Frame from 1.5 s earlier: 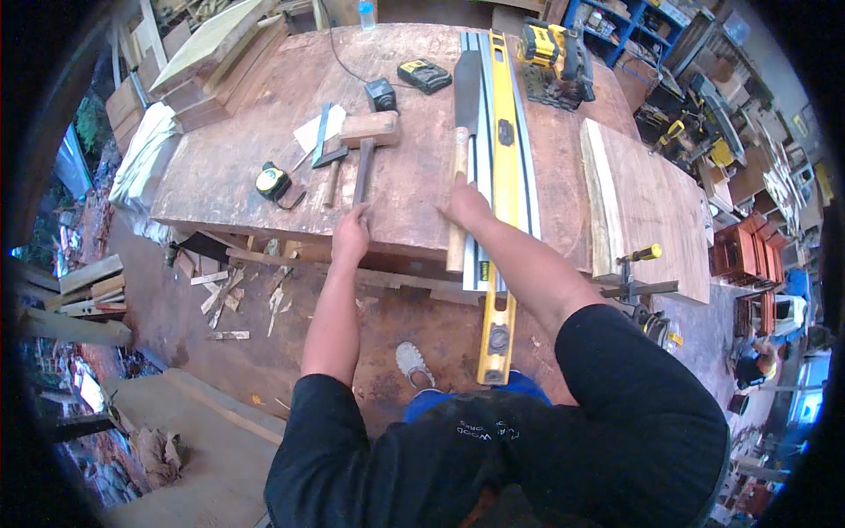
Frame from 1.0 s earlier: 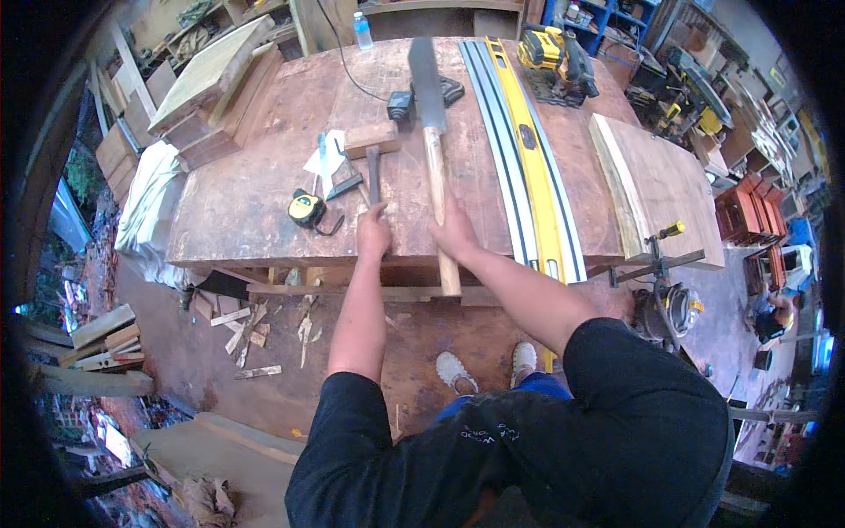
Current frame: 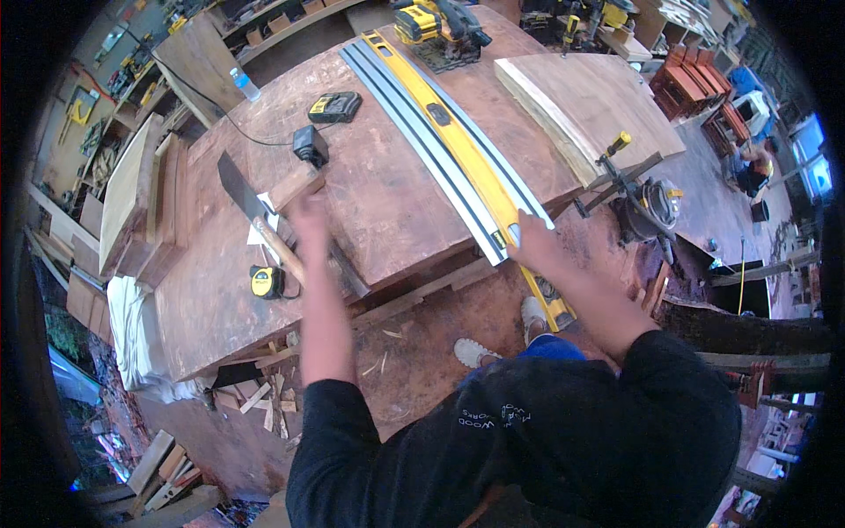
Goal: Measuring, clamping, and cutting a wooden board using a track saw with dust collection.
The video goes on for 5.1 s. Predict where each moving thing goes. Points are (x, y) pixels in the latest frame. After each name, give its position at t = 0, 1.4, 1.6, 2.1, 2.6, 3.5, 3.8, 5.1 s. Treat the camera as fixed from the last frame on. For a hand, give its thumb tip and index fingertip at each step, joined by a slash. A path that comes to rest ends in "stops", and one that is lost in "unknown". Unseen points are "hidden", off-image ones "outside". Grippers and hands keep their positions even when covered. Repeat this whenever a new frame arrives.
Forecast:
long yellow spirit level: (465, 156) (433, 62) stops
silver guide rail with black stripes: (444, 152) (440, 245) (440, 248) (468, 107) (648, 35) (647, 130) (623, 130) (613, 133)
left hand: (320, 204)/(314, 196) (452, 374)/(457, 368) (398, 253)/(408, 256) (433, 185)/(431, 171) outside (612, 58)/(602, 42) (571, 51)/(551, 34) (564, 52)/(547, 45)
right hand: (511, 244)/(522, 207) (499, 286)/(497, 295) (495, 288)/(498, 293) (582, 260)/(579, 244) (786, 164)/(806, 157) (681, 178)/(678, 188) (675, 161)/(672, 173) (679, 159)/(677, 169)

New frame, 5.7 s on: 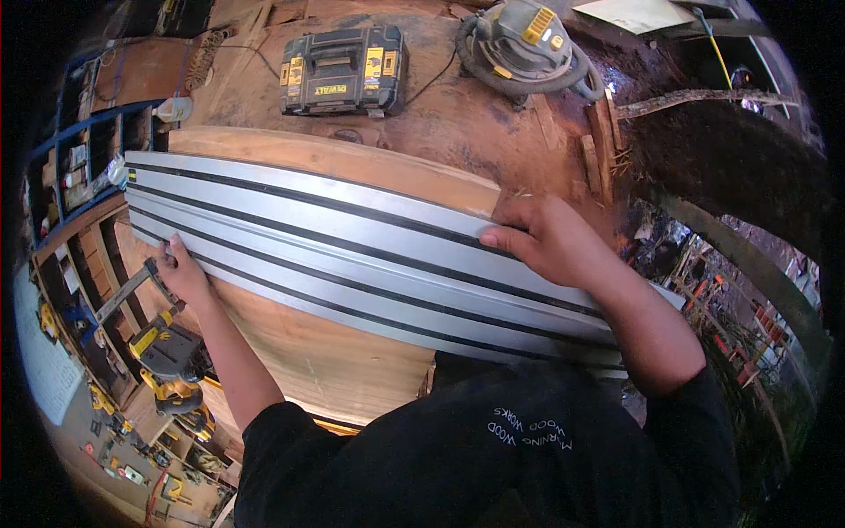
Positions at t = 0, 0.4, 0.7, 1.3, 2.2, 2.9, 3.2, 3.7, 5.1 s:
silver guide rail with black stripes: (346, 253) (349, 255) (325, 251) (310, 250) (330, 245) (352, 248) (359, 256) (324, 251) (362, 259)
left hand: (174, 236)/(164, 242) (174, 237)/(163, 242) (177, 236)/(164, 244) (179, 234)/(167, 242) (179, 234)/(169, 242) (174, 235)/(164, 240) (173, 235)/(164, 232) (206, 231)/(166, 230) (209, 245)/(167, 221)

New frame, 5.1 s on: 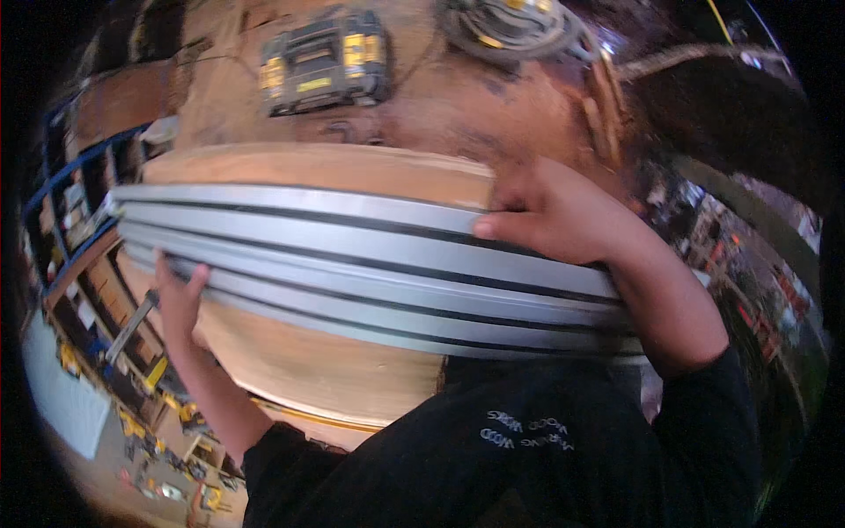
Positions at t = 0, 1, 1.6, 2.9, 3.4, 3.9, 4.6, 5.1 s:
silver guide rail with black stripes: (357, 264) (356, 191) (366, 180) (358, 225) (359, 151) (344, 171) (330, 180) (347, 299)
left hand: (205, 267)/(162, 249) (222, 244)/(165, 236) (217, 235)/(182, 229) (231, 266)/(178, 245) (228, 241)/(183, 223) (222, 229)/(196, 219) (194, 232)/(182, 232) (298, 441)/(269, 433)
right hand: (485, 233)/(504, 227) (470, 199)/(483, 130) (464, 196)/(452, 136) (481, 260)/(450, 164) unknown

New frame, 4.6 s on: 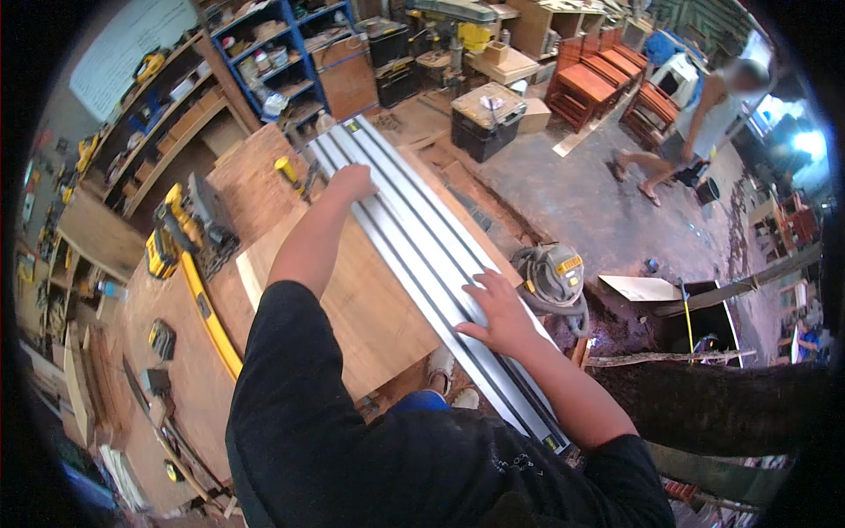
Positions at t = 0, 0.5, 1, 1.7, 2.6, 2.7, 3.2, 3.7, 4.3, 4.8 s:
long yellow spirit level: (215, 330) (215, 330) (229, 381) (183, 376) (153, 282) (173, 337) stops
silver guide rail with black stripes: (429, 257) (439, 275) (405, 240) stops
yellow and black track saw: (188, 231) (188, 231) (188, 231) (188, 231) (190, 231) (189, 231) (140, 268) (188, 348) (491, 352) (493, 322)
left hand: (375, 190)/(364, 181) (282, 309)/(270, 283) (274, 383)/(251, 366) (224, 434)/(214, 418) (164, 253)/(178, 241) (164, 255)/(177, 242) (120, 310)/(132, 283) (189, 313)/(194, 282) (402, 245)/(384, 214) (396, 256)/(383, 221)
right hand: (459, 329)/(471, 288) (500, 367)/(493, 336) (404, 392)/(393, 361) (221, 376)/(234, 336) (185, 229)/(198, 215) (185, 228)/(195, 217) (136, 267)/(148, 246) (169, 325)/(196, 260) (548, 363)/(544, 339) (546, 337)/(540, 314)

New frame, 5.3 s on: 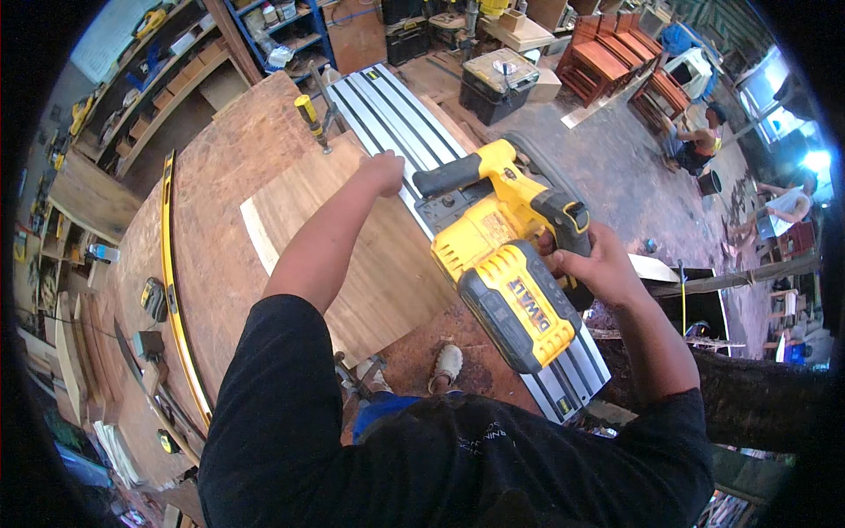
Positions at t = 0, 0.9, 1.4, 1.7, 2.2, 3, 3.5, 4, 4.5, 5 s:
yellow and black track saw: (508, 244) (444, 182) (506, 150) stops
grey ribbed vacuum hose: hidden hidden (553, 271) (553, 271) (553, 271) (553, 271) (553, 271) (553, 271) (585, 257) (570, 256)
left hand: (394, 184)/(397, 169) (370, 161)/(379, 148) (364, 140)/(371, 135) (310, 115)/(316, 105) (262, 100)/(267, 65) (650, 236)/(638, 213) (544, 198)/(536, 197) (515, 255)/(510, 259) (507, 259)/(502, 268) (538, 248)/(527, 246)
right hand: (559, 259)/(551, 236) (481, 171)/(499, 153) (654, 354)/(656, 351) (592, 370)/(593, 370) (582, 352)/(584, 346) (580, 293)/(581, 288) (615, 276)/(613, 274) (572, 260)/(571, 257) (565, 268)/(567, 251) (572, 249)/(571, 245)

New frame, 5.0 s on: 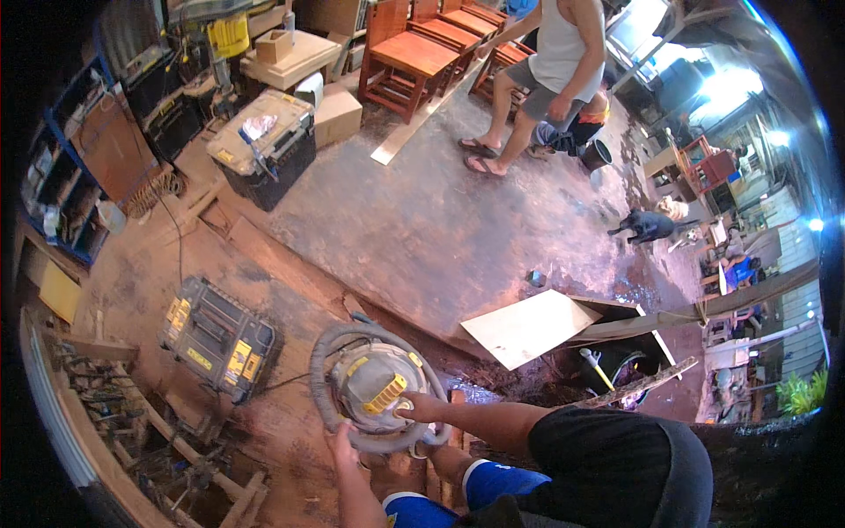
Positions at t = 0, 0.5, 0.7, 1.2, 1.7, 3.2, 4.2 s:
grey and yellow shop vacuum: (378, 388) (378, 388) (378, 388) (378, 388) (378, 388) (378, 386) (311, 370)
grey ribbed vacuum hose: (389, 442) (473, 384) (536, 374) (639, 327) (735, 330) (700, 349) (701, 289)
left hand: (349, 424)/(338, 417) (461, 448)/(441, 419) (497, 458)/(495, 428) (539, 467)/(525, 414) (574, 476)/(576, 419) (395, 394)/(378, 377) (331, 389)/(326, 370)
right hand: (397, 414)/(400, 394) (476, 311)/(454, 326) (534, 339)/(517, 355) (671, 297)/(650, 289) (754, 307)/(745, 288) (677, 331)/(666, 287) (680, 250)/(658, 211)

